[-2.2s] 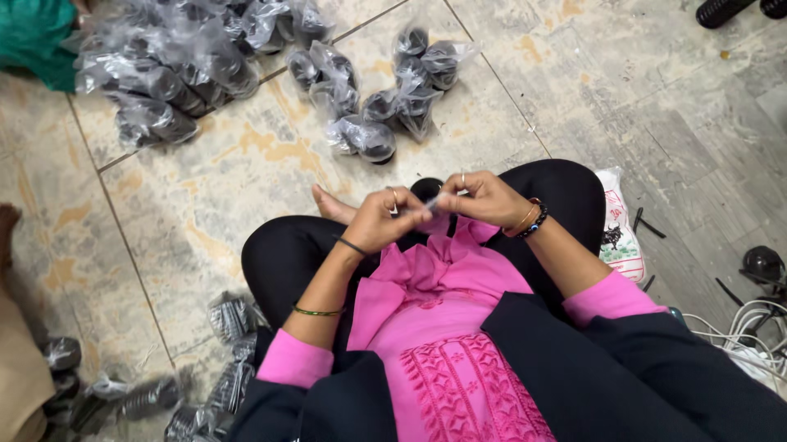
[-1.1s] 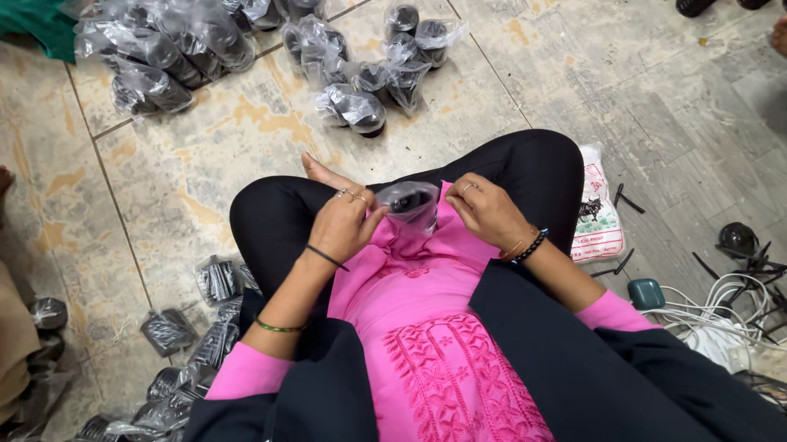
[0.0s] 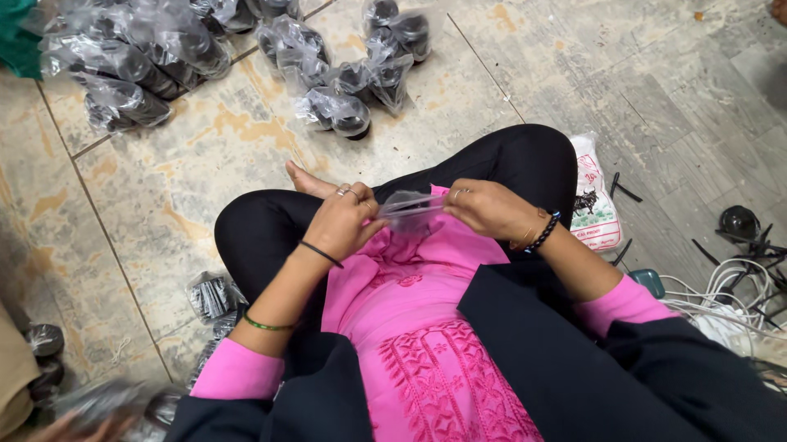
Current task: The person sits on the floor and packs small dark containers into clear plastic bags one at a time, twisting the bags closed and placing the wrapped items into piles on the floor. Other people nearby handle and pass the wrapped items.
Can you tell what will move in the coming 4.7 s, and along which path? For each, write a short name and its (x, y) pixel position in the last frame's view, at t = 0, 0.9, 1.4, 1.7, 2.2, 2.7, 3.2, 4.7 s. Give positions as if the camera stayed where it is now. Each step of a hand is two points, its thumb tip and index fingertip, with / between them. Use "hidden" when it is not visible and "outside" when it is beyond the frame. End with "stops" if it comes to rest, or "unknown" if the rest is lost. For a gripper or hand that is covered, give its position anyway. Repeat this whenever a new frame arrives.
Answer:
dark ribbed container in clear bag: (409, 214) (423, 228) (406, 233) (403, 219) (414, 230) (406, 209) (394, 203) (399, 223)
left hand: (383, 225)/(370, 219) (416, 227)/(403, 229) (404, 213)/(392, 222) (400, 212)/(392, 219) (406, 213)/(397, 219) (392, 208)/(381, 216) (377, 195)/(377, 209) (396, 208)/(387, 212)
right hand: (445, 214)/(447, 207) (420, 212)/(420, 208) (409, 225)/(408, 212) (413, 218)/(413, 214) (414, 216)/(415, 215) (406, 217)/(405, 195) (406, 213)/(413, 210) (404, 218)/(407, 213)

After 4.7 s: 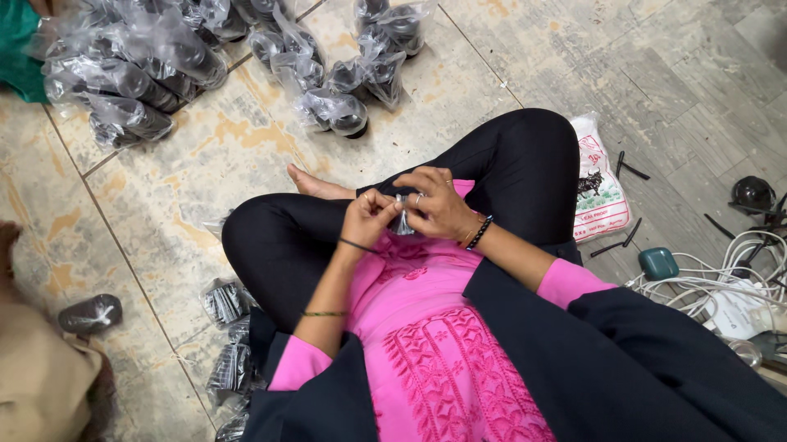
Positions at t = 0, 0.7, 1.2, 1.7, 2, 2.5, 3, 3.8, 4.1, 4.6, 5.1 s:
dark ribbed container in clear bag: (403, 217) (401, 217) (400, 197) (130, 291) (117, 371) (117, 371) (117, 371) hidden hidden hidden hidden
dark ribbed container in clear bag: (342, 113) (342, 113) (342, 113) (342, 113) (343, 113) (365, 132) (391, 144) (405, 157) (397, 167) (398, 259) (383, 248)
left hand: (400, 203)/(391, 208) (398, 204)/(389, 209) (389, 200)/(385, 206) (128, 322)/(121, 327) (266, 218)/(254, 213) (347, 140)/(356, 143) (346, 157)/(355, 161) (373, 169)/(378, 177) (364, 172)/(367, 173) (356, 194)/(359, 195) (381, 255)/(375, 236)
right hand: (408, 212)/(411, 206) (410, 208)/(411, 202) (410, 194)/(416, 191) (409, 159)/(413, 146) (339, 141)/(360, 89) (362, 158)/(362, 146) (390, 178)/(388, 151) (403, 167)/(405, 133) (392, 187)/(390, 153) (393, 221)/(383, 198) (422, 240)/(407, 225)

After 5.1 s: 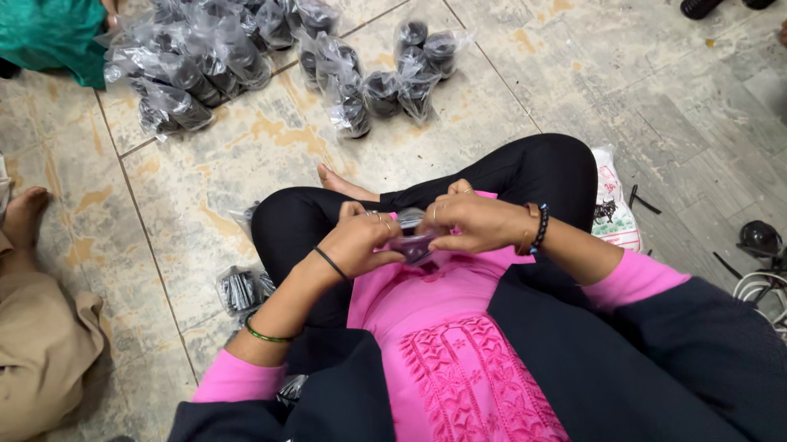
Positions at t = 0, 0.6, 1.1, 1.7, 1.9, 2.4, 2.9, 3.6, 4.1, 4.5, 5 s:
dark ribbed container in clear bag: (412, 239) (419, 231) (408, 232) (415, 221) (421, 220) (418, 224) (426, 234) (414, 218) (431, 232) (426, 227) (427, 236)
left hand: (398, 259)/(393, 240) (401, 228)/(388, 228) (388, 199)/(385, 216) (430, 234)/(413, 239) (421, 221)/(407, 230) (417, 225)/(407, 230) (421, 221)/(416, 228) (406, 216)/(397, 224) (422, 218)/(413, 223) (420, 208)/(412, 211) (413, 217)/(405, 218)
right hand: (439, 247)/(425, 232) (451, 214)/(455, 209) (442, 249)/(431, 238) (430, 218)/(430, 215) (426, 230)/(419, 211) (423, 227)/(428, 222) (429, 221)/(434, 221) (430, 206)/(436, 206) (428, 213)/(435, 209) (428, 217)/(423, 205) (425, 227)/(427, 221)

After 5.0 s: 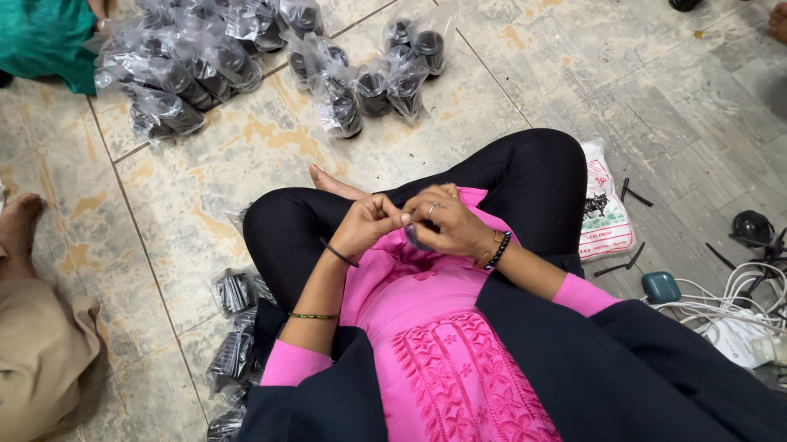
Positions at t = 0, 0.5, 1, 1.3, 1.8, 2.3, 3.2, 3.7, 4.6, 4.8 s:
dark ribbed container in clear bag: (419, 233) (412, 215) (403, 211) (395, 211) (178, 235) (78, 269) (78, 269) (78, 269) hidden hidden
dark ribbed container in clear bag: (405, 95) (405, 95) (405, 95) (405, 95) (405, 95) (398, 115) (434, 158) (434, 154) (401, 188) (407, 208)
left hand: (406, 215)/(398, 216) (403, 206)/(398, 210) (394, 205)/(392, 208) (390, 196)/(383, 199) (177, 231)/(167, 238) (357, 176)/(357, 170) (400, 140)/(396, 149) (382, 165)/(378, 174) (403, 175)/(390, 175) (387, 221)/(371, 209)
right hand: (417, 225)/(418, 219) (417, 215)/(416, 208) (402, 216)/(414, 211) (404, 201)/(412, 199) (402, 131)/(432, 104) (399, 117)/(399, 122) (411, 190)/(427, 133) (416, 179)/(424, 139) (407, 188)/(401, 178) (428, 213)/(428, 207)

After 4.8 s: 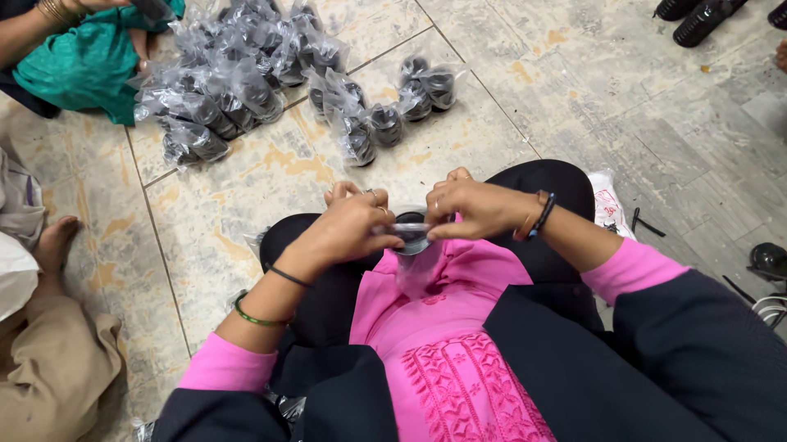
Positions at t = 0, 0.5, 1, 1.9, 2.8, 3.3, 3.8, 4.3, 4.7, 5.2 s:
dark ribbed container in clear bag: (413, 236) (410, 226) (393, 237) (403, 227) (431, 250) (415, 238) (424, 260) (408, 230) (405, 227) (426, 242)
left hand: (396, 247)/(381, 235) (394, 218)/(375, 219) (398, 221)/(382, 228) (380, 194)/(381, 209) (418, 228)/(401, 238) (409, 231)/(403, 236) (418, 233)/(408, 236) (409, 224)/(401, 229) (393, 222)/(392, 232) (429, 231)/(418, 231)
right hand: (436, 240)/(436, 233) (458, 193)/(454, 187) (409, 223)/(376, 179) (439, 219)/(428, 213) (420, 241)/(422, 234) (422, 240)/(428, 233) (426, 231)/(429, 231) (422, 239)/(417, 216) (429, 224)/(432, 224) (436, 224)/(431, 220)

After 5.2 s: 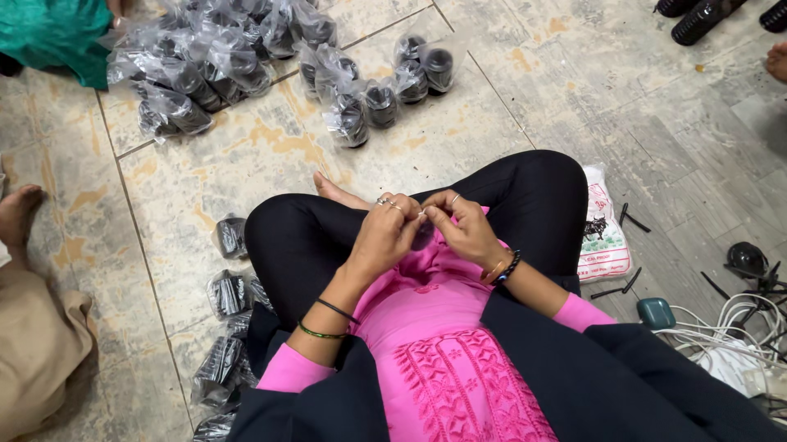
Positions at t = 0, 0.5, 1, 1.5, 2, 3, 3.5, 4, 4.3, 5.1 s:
dark ribbed container in clear bag: (419, 230) (419, 216) (412, 216) (400, 196) (144, 254) (123, 278) (123, 278) (123, 278) hidden hidden
dark ribbed container in clear bag: (380, 104) (380, 104) (380, 104) (380, 104) (380, 104) (427, 157) (420, 198) (420, 234) (402, 231) (413, 237)
left hand: (421, 218)/(411, 218) (405, 217)/(400, 219) (404, 222)/(395, 224) (390, 206)/(385, 209) (162, 265)/(151, 272) (387, 163)/(392, 173) (378, 167)/(384, 171) (395, 259)/(394, 248) (382, 233)/(371, 219) (393, 245)/(378, 248)
right hand: (429, 211)/(424, 207) (420, 229)/(421, 224) (417, 226)/(416, 216) (407, 208)/(411, 205) (388, 152)/(402, 133) (414, 181)/(423, 153) (475, 184)/(417, 164) (432, 255)/(434, 240) (443, 236)/(447, 223) (442, 212)/(443, 206)

